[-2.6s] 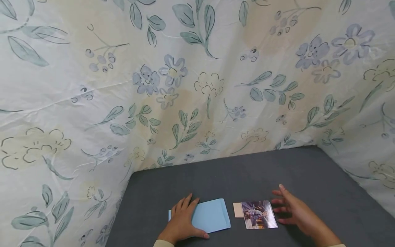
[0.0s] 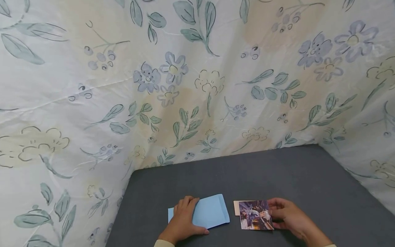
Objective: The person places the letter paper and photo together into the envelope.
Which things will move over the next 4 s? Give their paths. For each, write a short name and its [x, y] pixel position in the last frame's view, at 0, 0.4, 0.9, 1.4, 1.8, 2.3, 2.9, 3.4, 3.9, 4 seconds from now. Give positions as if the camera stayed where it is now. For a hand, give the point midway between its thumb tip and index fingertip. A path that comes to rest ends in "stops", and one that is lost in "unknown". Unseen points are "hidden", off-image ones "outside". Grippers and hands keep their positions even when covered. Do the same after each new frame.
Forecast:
colorful photo: [256, 215] [255, 214] [254, 209] [248, 206] [245, 208] [241, 208] [237, 208] stops
right hand: [268, 209] [267, 208] [267, 203] [261, 202] [258, 202] [254, 203] [249, 203] [247, 202] stops

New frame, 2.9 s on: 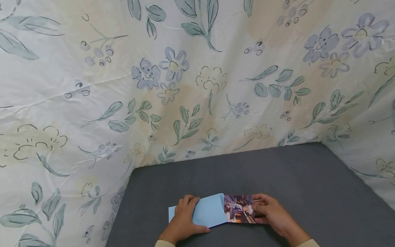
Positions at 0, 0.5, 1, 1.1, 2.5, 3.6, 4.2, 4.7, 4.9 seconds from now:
colorful photo: [239, 209] [238, 209] [237, 209] [237, 209] [234, 209] [229, 212] stops
right hand: [252, 203] [250, 203] [249, 202] [249, 202] [246, 203] [236, 207] [232, 209] stops

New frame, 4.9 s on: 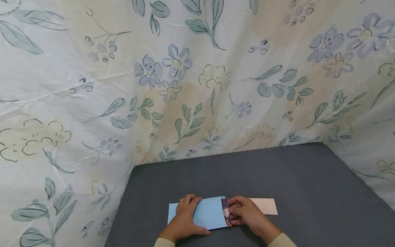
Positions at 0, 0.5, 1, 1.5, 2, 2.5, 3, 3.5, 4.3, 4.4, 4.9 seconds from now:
right hand: [229, 209] [225, 211] [223, 212] [222, 210] [225, 209] [239, 202] [250, 198] [256, 198] [271, 197] [274, 197] [281, 199]

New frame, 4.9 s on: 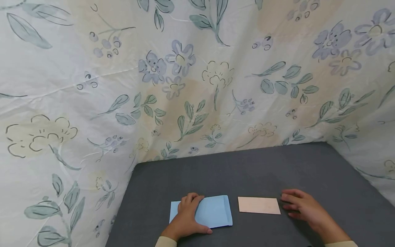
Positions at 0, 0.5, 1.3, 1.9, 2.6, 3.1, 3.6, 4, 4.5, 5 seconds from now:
folded pale pink letter paper: [259, 205] [260, 198] [250, 210] [253, 205] [251, 201] [249, 202] [245, 199] [244, 206] [242, 209] [238, 204]
right hand: [283, 194] [280, 193] [274, 196] [268, 201] [267, 202] [265, 204] [261, 203] [259, 206] [254, 206] [249, 205]

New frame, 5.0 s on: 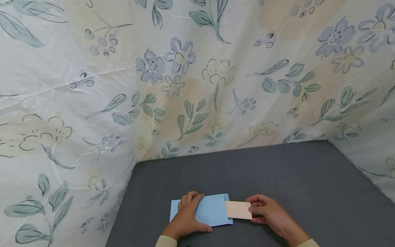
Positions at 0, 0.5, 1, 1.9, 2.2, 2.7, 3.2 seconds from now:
right hand: [248, 207] [246, 207] [242, 209] [236, 207] [233, 208] [229, 209] [231, 203]

